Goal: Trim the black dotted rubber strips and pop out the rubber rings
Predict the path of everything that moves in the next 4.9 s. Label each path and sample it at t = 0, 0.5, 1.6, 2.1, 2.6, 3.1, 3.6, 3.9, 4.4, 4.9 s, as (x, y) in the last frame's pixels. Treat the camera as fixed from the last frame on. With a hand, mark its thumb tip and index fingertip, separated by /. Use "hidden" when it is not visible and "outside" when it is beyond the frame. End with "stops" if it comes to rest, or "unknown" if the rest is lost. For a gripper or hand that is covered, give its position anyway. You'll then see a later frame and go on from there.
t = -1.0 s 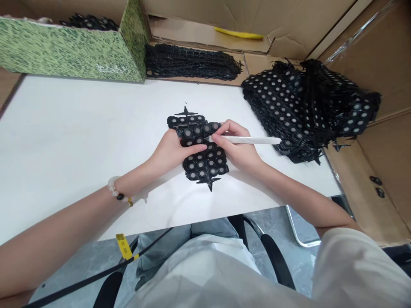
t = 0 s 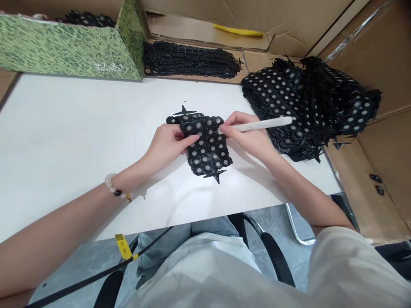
white trimming knife: (257, 125) (274, 136) (245, 148) (253, 141) (249, 144) (246, 145) (242, 150) (241, 149) (247, 143) (249, 143)
left hand: (200, 137)/(192, 145) (205, 142)/(198, 148) (206, 142)/(204, 143) (204, 143)/(201, 144) (205, 145)/(196, 153) (203, 147)/(188, 158) (204, 149)/(188, 160) (204, 148)/(189, 160) (203, 144)/(197, 153) (203, 142)/(196, 153)
right hand: (219, 127)/(225, 132) (233, 120)/(236, 127) (213, 136)/(216, 142) (217, 134)/(223, 140) (213, 138)/(219, 142) (211, 140)/(217, 143) (210, 140)/(214, 146) (209, 140)/(215, 146) (212, 139)/(218, 144) (214, 137)/(221, 143)

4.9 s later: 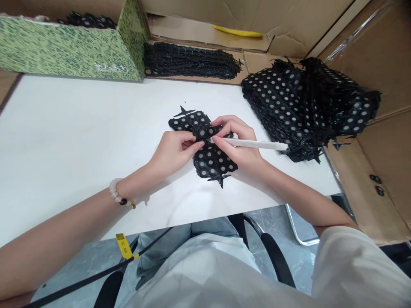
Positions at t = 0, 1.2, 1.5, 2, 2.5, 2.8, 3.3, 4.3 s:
black dotted rubber strip: (204, 143) (205, 144) (205, 144) (204, 143) (202, 142) (201, 142) (200, 142) (195, 137)
white trimming knife: (249, 144) (257, 135) (249, 141) (240, 147) (245, 149) (250, 145) (244, 148) (252, 131)
left hand: (203, 143)/(196, 153) (202, 148)/(192, 155) (204, 147)/(194, 155) (202, 147)/(188, 155) (207, 149)/(198, 152) (207, 148)/(196, 152) (204, 146)/(193, 151) (205, 139)/(201, 124)
right hand: (214, 137)/(221, 144) (218, 133)/(226, 139) (214, 139)/(220, 144) (210, 142)/(213, 144) (209, 144)/(214, 148) (212, 141)/(219, 147) (211, 141)/(217, 145) (214, 130)/(222, 134)

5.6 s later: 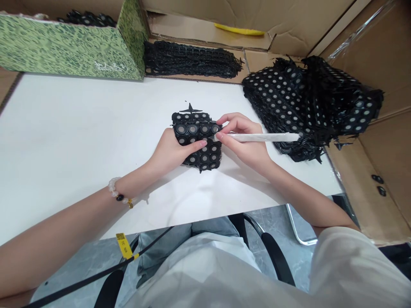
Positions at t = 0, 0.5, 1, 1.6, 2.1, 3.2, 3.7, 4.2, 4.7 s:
white trimming knife: (257, 137) (258, 140) (243, 148) (253, 136) (258, 135) (256, 134) (252, 136) (251, 136) (248, 146)
right hand: (216, 134)/(224, 140) (218, 134)/(225, 141) (212, 138)/(217, 144) (212, 136)/(222, 140) (216, 132)/(227, 139) (215, 128)/(225, 134) (212, 132)/(224, 139) (212, 133)/(224, 139) (212, 139)/(219, 143)

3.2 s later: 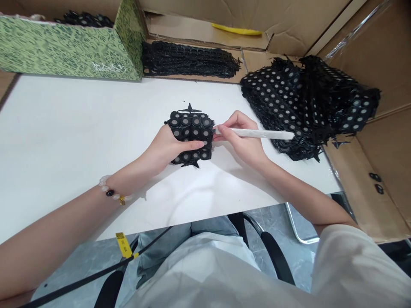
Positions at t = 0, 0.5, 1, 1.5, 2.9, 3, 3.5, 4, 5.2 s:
white trimming knife: (254, 133) (250, 135) (250, 135) (247, 145) (250, 135) (250, 135) (247, 143) (240, 143) (247, 138)
left hand: (208, 144)/(205, 125) (206, 143)/(201, 127) (206, 142)/(201, 127) (206, 142)/(203, 129) (206, 140)/(202, 124) (205, 140)/(201, 125) (205, 141)/(200, 126) (205, 142)/(200, 130) (203, 143)/(196, 146)
right hand: (214, 128)/(224, 134) (211, 131)/(222, 138) (210, 132)/(222, 139) (210, 138)/(218, 143) (211, 131)/(223, 138) (212, 130)/(224, 138) (210, 135)/(219, 141) (208, 136)/(217, 142) (210, 134)/(219, 139)

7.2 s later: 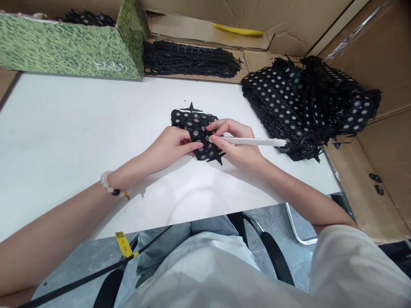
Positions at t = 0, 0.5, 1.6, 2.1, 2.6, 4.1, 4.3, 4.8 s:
white trimming knife: (249, 141) (247, 143) (239, 148) (243, 148) (246, 140) (244, 142) stops
left hand: (204, 145)/(196, 153) (204, 146)/(192, 158) (204, 148)/(193, 159) (202, 142)/(192, 150) (203, 144)/(195, 152) (201, 146)/(188, 154) stops

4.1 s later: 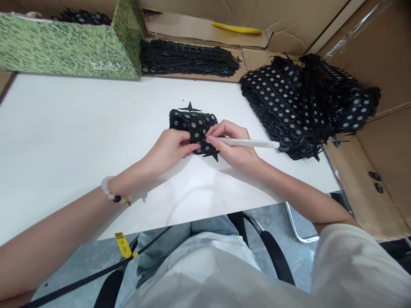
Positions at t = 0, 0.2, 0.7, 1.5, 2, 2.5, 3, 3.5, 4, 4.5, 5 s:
white trimming knife: (243, 142) (243, 141) (242, 142) (250, 132) (245, 122) (245, 124) (243, 124) stops
left hand: (200, 146)/(187, 154) (200, 146)/(185, 153) (201, 145)/(188, 154) (201, 140)/(188, 151) (197, 133)/(174, 149) (181, 131)/(156, 161) (185, 152)/(160, 170) (192, 159)/(170, 175) (194, 165)/(171, 179) (188, 164)/(170, 182) (191, 174)/(173, 189)
right hand: (207, 137)/(213, 142) (207, 137)/(214, 142) (207, 138)/(212, 142) (214, 128)/(220, 133) (218, 122)/(229, 130) (216, 126)/(228, 133) (214, 128)/(226, 134) (213, 129)/(224, 135) stops

